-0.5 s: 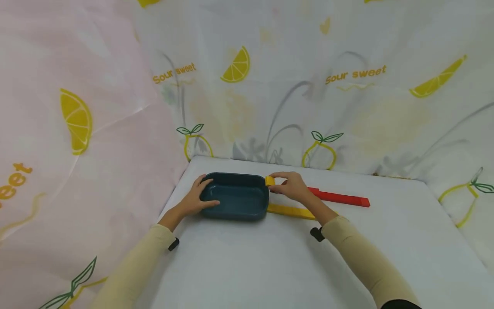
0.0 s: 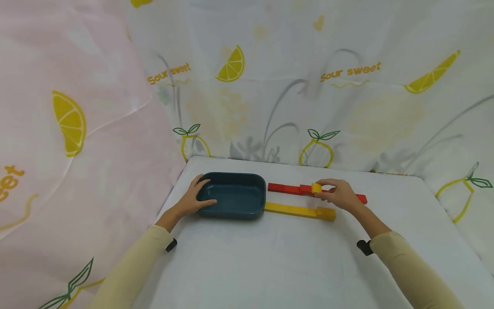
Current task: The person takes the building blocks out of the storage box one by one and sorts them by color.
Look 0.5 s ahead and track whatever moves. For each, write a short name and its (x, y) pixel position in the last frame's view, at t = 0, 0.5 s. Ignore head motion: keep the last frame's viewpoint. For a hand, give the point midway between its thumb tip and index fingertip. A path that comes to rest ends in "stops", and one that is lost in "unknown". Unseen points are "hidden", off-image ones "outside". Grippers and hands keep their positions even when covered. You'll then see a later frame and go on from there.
small yellow building block: (316, 188) (342, 206)
right hand: (312, 190) (336, 209)

